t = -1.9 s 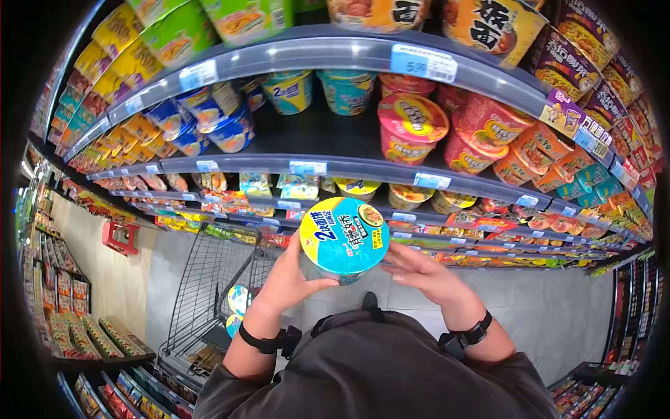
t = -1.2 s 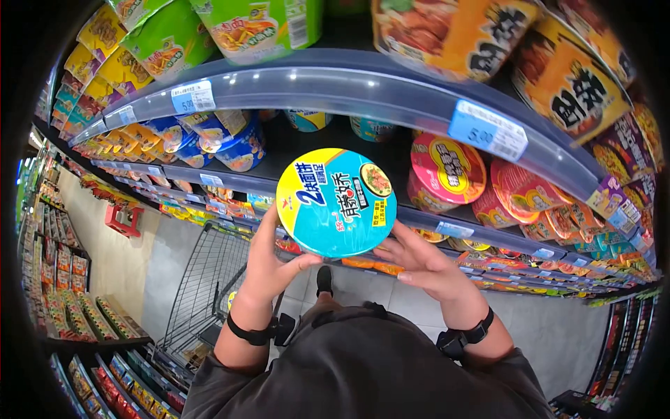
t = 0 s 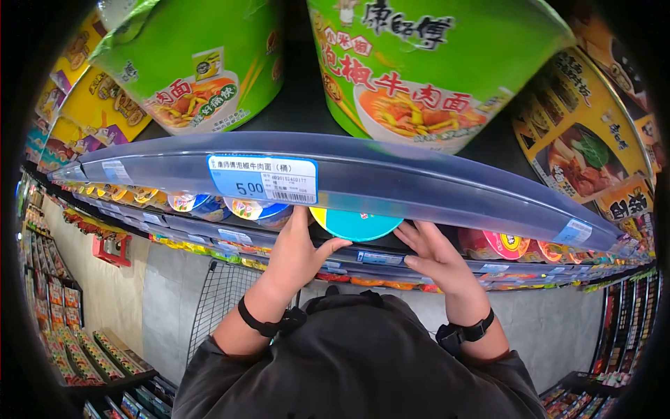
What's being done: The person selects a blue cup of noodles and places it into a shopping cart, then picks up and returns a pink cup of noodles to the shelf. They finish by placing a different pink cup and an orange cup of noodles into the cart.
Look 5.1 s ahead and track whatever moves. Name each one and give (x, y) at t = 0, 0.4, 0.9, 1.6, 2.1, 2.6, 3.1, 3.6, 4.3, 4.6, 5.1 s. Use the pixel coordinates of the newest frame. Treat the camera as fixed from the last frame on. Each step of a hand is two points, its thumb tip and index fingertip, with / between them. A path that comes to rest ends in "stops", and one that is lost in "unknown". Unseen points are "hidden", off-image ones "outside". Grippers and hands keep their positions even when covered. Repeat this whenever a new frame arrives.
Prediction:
teal and yellow noodle cup: (356, 223) (350, 210) (344, 211) stops
teal and yellow noodle cup: (257, 371) (257, 371) (257, 371) (257, 371) (257, 371) (257, 371) (257, 371) (255, 368) (228, 397) outside outside
left hand: (348, 244)/(317, 198) (339, 250)/(306, 207) (325, 352)/(306, 336) outside outside outside (242, 399)/(237, 393) (252, 376)/(250, 374) (219, 405)/(215, 398) outside outside
right hand: (407, 264)/(404, 205) (403, 259)/(396, 205) (442, 327)/(422, 309) (378, 381)/(361, 375) outside (254, 413)/(250, 409) (257, 374)/(258, 374) (262, 373)/(267, 373) (237, 386)/(244, 389) (217, 406)/(221, 413) outside

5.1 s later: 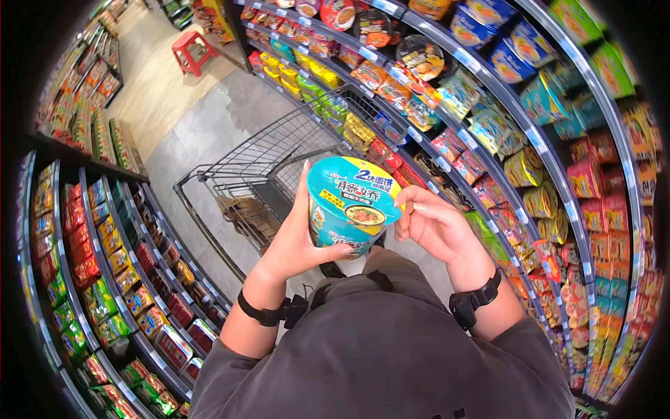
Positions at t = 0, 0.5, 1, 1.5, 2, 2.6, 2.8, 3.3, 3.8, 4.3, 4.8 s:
teal and yellow noodle cup: (351, 205) (474, 207) (551, 231) (566, 200) (579, 151) (569, 145) stops
left hand: (353, 252)/(307, 163) (481, 245)/(447, 157) (537, 260)/(551, 205) (555, 225)/(552, 178) (567, 174)/(570, 142) (563, 160)/(565, 128) (563, 157)/(565, 129) (560, 162)/(562, 125) (560, 158)/(561, 128) (560, 159)/(562, 123) (531, 183)/(542, 162)
right hand: (421, 203)/(401, 204) (516, 244)/(503, 213) (559, 274)/(556, 242) (574, 253)/(572, 221) (591, 203)/(587, 176) (575, 183)/(582, 162) (575, 178)/(583, 159) (573, 183)/(581, 162) (574, 180)/(580, 160) (579, 204)/(582, 179) (566, 243)/(560, 224)

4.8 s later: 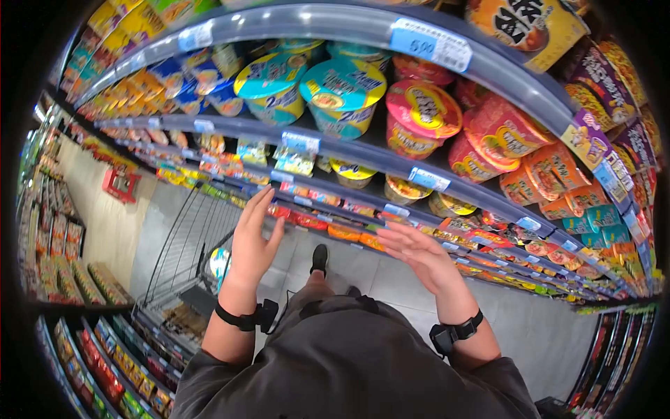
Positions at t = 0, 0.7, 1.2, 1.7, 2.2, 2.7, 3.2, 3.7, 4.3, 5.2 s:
teal and yellow noodle cup: (221, 262) (221, 262) (221, 262) (221, 262) (221, 262) (220, 263) (179, 275) (148, 312) (180, 308) (321, 223)
left hand: (277, 220)/(270, 188) (165, 305)/(157, 292) (144, 341)/(137, 331) (162, 320)/(158, 311) (203, 285)/(205, 284) (211, 272)/(215, 271) (165, 287)/(164, 278) (151, 335)/(129, 306) (169, 317)/(162, 285) (310, 280)/(272, 197)
right hand: (405, 251)/(389, 223) (290, 276)/(278, 264) (182, 306)/(181, 298) (180, 285)/(182, 282) (209, 251)/(217, 250) (225, 257)/(232, 255) (188, 262)/(192, 257) (156, 292)/(162, 296) (200, 307)/(203, 297) (380, 284)/(371, 221)

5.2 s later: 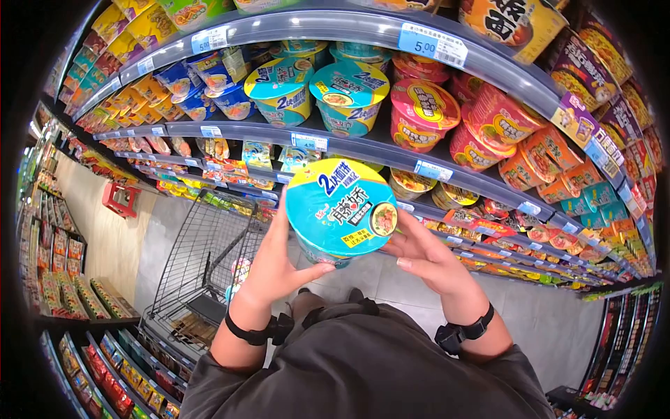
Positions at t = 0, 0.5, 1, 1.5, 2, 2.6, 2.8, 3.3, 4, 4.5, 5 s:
teal and yellow noodle cup: (340, 212) (266, 97) (261, 76) (262, 75) (267, 62) stops
left hand: (330, 269)/(289, 191) (269, 161)/(226, 103) (260, 103)/(243, 67) (268, 89)/(254, 65) (255, 108)/(228, 73) (202, 267)/(185, 248) (179, 292)/(166, 277) (144, 346)/(134, 336) (142, 347)/(137, 340) (196, 299)/(197, 295) (237, 279)/(239, 277)
right hand: (400, 264)/(387, 207) (335, 165)/(322, 98) (300, 106)/(306, 60) (300, 98)/(310, 54) (346, 138)/(340, 90) (381, 245)/(364, 231) (363, 257)/(347, 245) (233, 294)/(226, 289) (173, 302)/(172, 299) (209, 254)/(211, 256) (242, 268)/(246, 271)

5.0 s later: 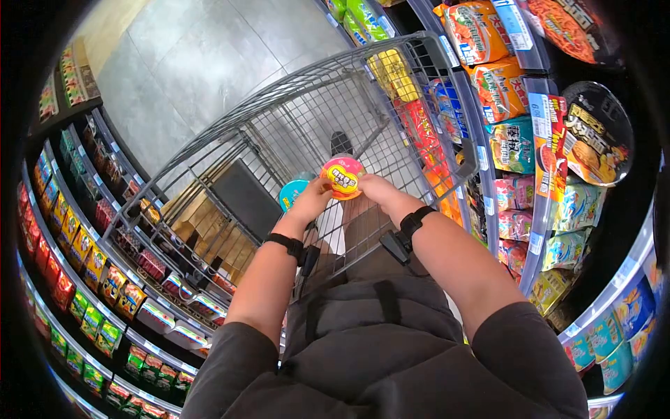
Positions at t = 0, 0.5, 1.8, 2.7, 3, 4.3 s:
pink noodle cup: (343, 177) (346, 181) outside (488, 392) (512, 394) (571, 373)
left hand: (331, 191)/(330, 182) (326, 193)/(326, 184) outside (470, 403)/(502, 396) (491, 401)/(522, 401) (567, 375)/(587, 369)
right hand: (352, 184)/(350, 186) (361, 185)/(365, 187) outside (482, 401)/(486, 387) (491, 407)/(506, 394) (549, 394)/(566, 383)

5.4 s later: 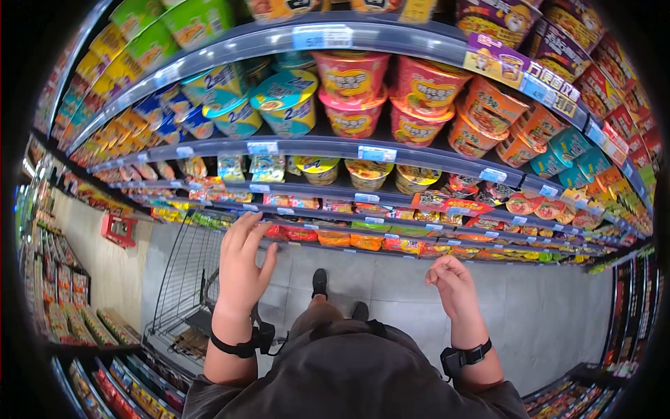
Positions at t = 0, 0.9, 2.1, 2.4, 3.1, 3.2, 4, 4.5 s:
teal and yellow noodle cup: (230, 308) (230, 308) (230, 308) (230, 308) (229, 306) (224, 305) (161, 321) (169, 334)
left hand: (269, 247)/(268, 225) (148, 353)/(139, 344) (175, 335)/(172, 330) (209, 316)/(211, 315) (220, 311)/(223, 312) (213, 310)/(216, 311) (157, 344)/(143, 326) (155, 345)/(149, 317)
right hand: (438, 267)/(435, 267) (223, 294)/(218, 293) (183, 289)/(184, 291) (216, 298)/(220, 300) (233, 303)/(239, 305) (232, 301)/(237, 301) (166, 305)/(172, 303) (178, 311)/(186, 321)

